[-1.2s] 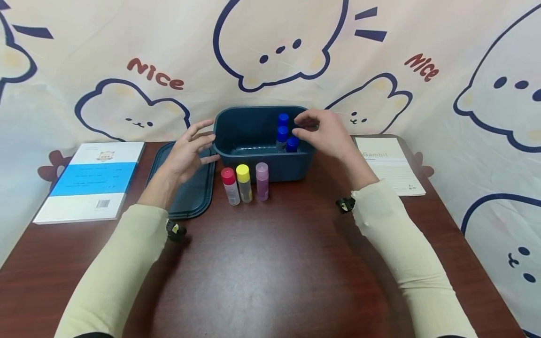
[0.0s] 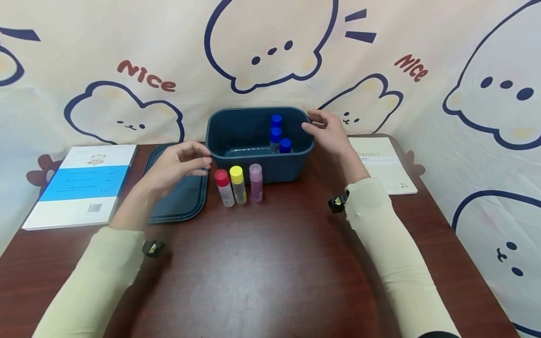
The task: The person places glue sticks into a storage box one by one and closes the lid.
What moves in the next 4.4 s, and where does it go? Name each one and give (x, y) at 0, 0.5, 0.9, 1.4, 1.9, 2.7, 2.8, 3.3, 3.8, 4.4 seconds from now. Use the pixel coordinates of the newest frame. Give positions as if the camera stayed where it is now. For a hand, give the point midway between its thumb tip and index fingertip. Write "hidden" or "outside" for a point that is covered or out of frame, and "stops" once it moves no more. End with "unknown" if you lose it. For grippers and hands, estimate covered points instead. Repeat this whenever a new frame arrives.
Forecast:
red-capped glue stick: (224, 189) (224, 189) (224, 189) (222, 186) (213, 178) (196, 150) (196, 147) (202, 132) (215, 130) (232, 128)
left hand: (206, 157) (216, 173) (219, 177) (217, 175) (204, 164) (170, 131) (168, 128) (176, 121) (194, 117) (219, 113)

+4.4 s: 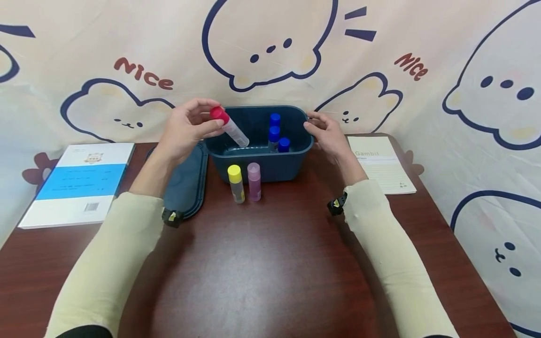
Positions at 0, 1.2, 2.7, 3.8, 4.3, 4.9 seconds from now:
red-capped glue stick: (230, 127) (251, 129) (254, 133) stops
left hand: (217, 112) (248, 116) (249, 118) (240, 120) (233, 128) (228, 148)

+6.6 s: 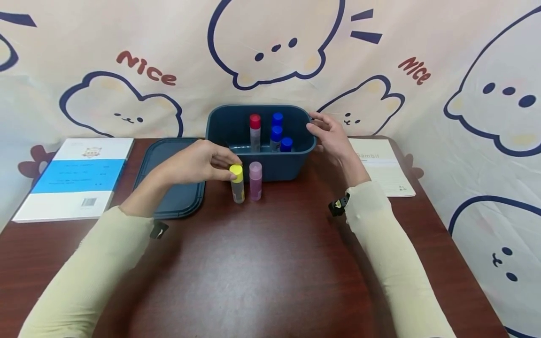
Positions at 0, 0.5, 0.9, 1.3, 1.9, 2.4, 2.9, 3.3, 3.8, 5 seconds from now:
yellow-capped glue stick: (238, 184) (237, 179) (235, 167) (232, 152) (229, 128) (234, 128) (236, 131) (237, 132) (242, 135) (252, 140)
left hand: (233, 172) (231, 163) (228, 147) (222, 126) (206, 100) (214, 106) (221, 112) (226, 115) (235, 120) (249, 129)

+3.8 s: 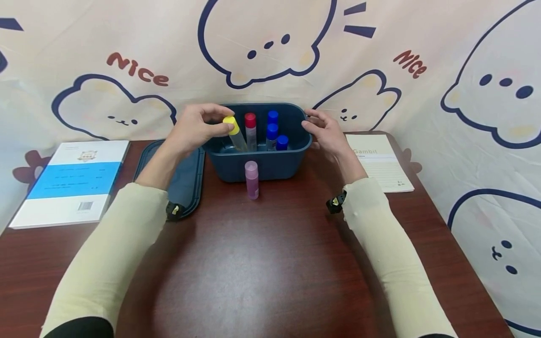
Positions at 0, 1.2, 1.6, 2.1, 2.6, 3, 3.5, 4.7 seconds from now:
left hand: (228, 120) (244, 128) (243, 126) (239, 124) (235, 131) (238, 138) (243, 152) (251, 170)

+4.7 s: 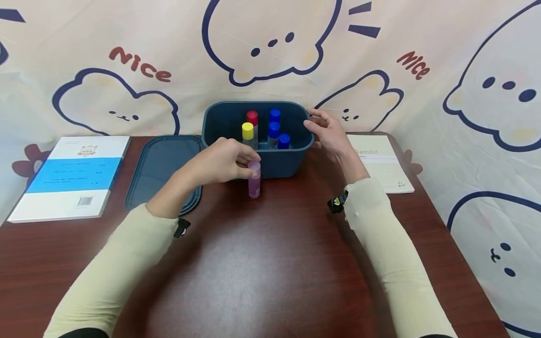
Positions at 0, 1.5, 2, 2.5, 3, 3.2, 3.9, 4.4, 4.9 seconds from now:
purple glue stick: (254, 178) (255, 182) (255, 165) (255, 150) (252, 138) (250, 134) (245, 128) (247, 133) (247, 138)
left hand: (253, 169) (253, 170) (247, 147) (238, 134) (227, 118) (223, 114) (227, 110) (242, 121) (246, 135)

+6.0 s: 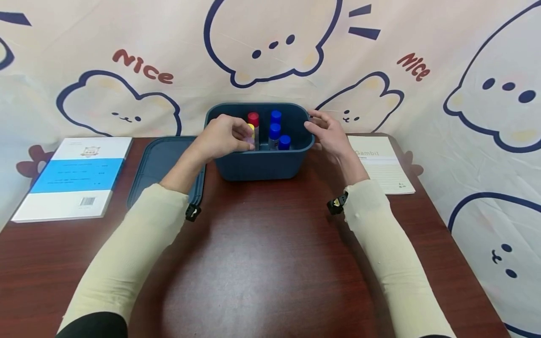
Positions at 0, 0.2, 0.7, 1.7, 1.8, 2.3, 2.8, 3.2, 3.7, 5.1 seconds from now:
dark teal box lid: (167, 176) (167, 176) (167, 176) (167, 176) (167, 176) (167, 176) (167, 176) (167, 176) (167, 176) (181, 176)
left hand: (247, 141) (248, 140) (245, 137) (209, 122) (204, 123) (184, 130) (163, 139) (148, 145) (143, 150) (138, 162)

